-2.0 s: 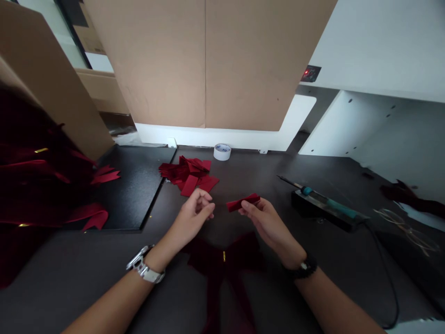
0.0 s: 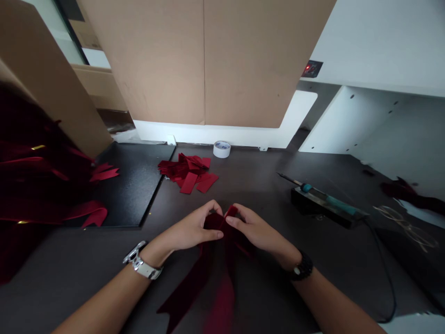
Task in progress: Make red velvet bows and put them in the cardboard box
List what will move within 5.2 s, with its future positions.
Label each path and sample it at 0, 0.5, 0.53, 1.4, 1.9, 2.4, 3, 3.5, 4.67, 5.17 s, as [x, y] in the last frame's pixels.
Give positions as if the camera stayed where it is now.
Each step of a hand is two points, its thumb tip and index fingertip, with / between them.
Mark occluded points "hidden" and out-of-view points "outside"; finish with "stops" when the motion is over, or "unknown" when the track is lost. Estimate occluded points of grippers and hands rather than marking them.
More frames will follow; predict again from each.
red velvet bow: [221, 237] [223, 236] [223, 236] [239, 237] [244, 244] [222, 216] [226, 216] [228, 222] stops
left hand: [224, 234]/[220, 219] [225, 238]/[222, 222] [225, 238]/[222, 222] [225, 233]/[230, 228] [229, 236]/[234, 234] [220, 214]/[218, 220] [227, 219]/[217, 221] [232, 227]/[227, 227] [227, 221]/[225, 218] [221, 218]/[221, 216]
right hand: [224, 217]/[227, 222] [224, 216]/[229, 220] [224, 216]/[230, 220] [225, 214]/[231, 221] [226, 220]/[225, 223] [217, 260]/[224, 235] [223, 226]/[228, 232] [227, 230]/[231, 217] [227, 221]/[233, 219] [262, 214]/[261, 209]

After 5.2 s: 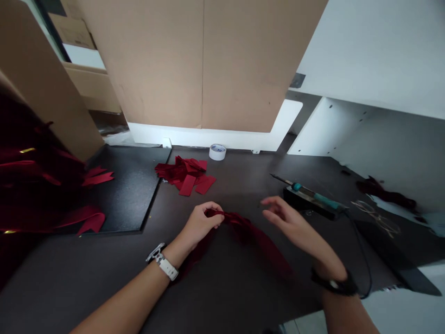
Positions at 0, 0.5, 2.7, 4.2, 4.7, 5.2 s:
red velvet bow: [231, 221] [232, 219] [232, 213] stops
teal soldering iron on black base: [313, 200] [312, 201] hidden hidden [320, 298] [316, 297]
right hand: [262, 211]/[259, 206] [295, 211]/[305, 207] unknown

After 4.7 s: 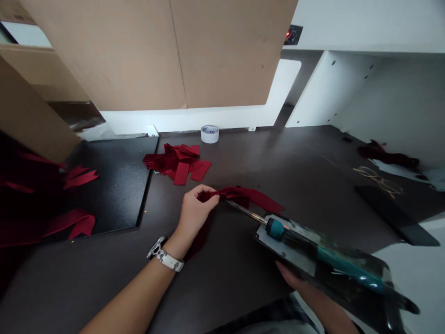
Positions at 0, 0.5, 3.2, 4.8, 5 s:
red velvet bow: [231, 195] [232, 194] [255, 274] hidden hidden
teal soldering iron on black base: [325, 264] [321, 264] [306, 162] stops
left hand: [218, 196]/[217, 195] [219, 198]/[218, 197] [233, 327]/[245, 300] outside outside
right hand: [284, 252]/[275, 253] [258, 259]/[260, 250] [283, 166]/[294, 160] unknown

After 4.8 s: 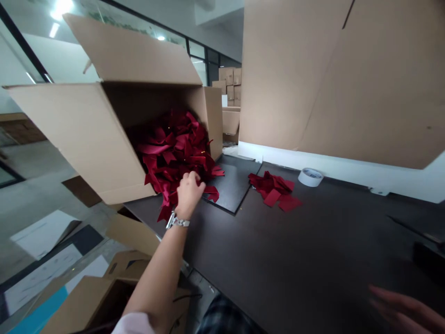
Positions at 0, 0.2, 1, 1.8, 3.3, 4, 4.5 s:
red velvet bow: hidden [172, 195] [299, 272] [308, 257] stops
short red velvet strip: hidden hidden hidden [273, 198] [323, 233] [319, 231] [325, 234]
left hand: [203, 182]/[201, 178] [191, 196]/[190, 190] [301, 271]/[300, 270] [274, 206]/[272, 204] [313, 235]/[309, 228] [313, 231]/[306, 232] [320, 237]/[311, 238]

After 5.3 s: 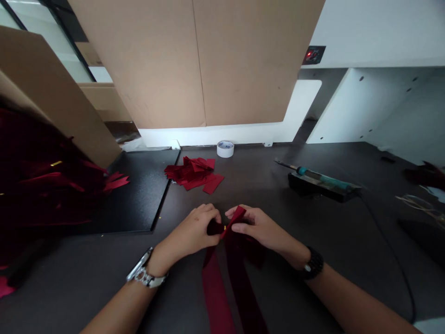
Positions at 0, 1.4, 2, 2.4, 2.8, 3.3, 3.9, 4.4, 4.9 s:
red velvet bow: [225, 243] [228, 244] [230, 241] [237, 238] [249, 247] [227, 214] [232, 220] [232, 218] [233, 222]
left hand: [219, 235]/[220, 228] [229, 240]/[230, 227] [232, 237]/[231, 226] [229, 233]/[232, 227] [237, 239]/[242, 236] [224, 216]/[223, 218] [234, 219]/[231, 222] [232, 217]/[231, 221] [235, 226]/[237, 223]
right hand: [231, 227]/[227, 221] [232, 228]/[232, 228] [231, 219]/[235, 223] [231, 217]/[238, 223] [233, 228]/[237, 232] [232, 251]/[230, 243] [237, 229]/[234, 235] [234, 222]/[238, 226] [233, 228]/[236, 220]

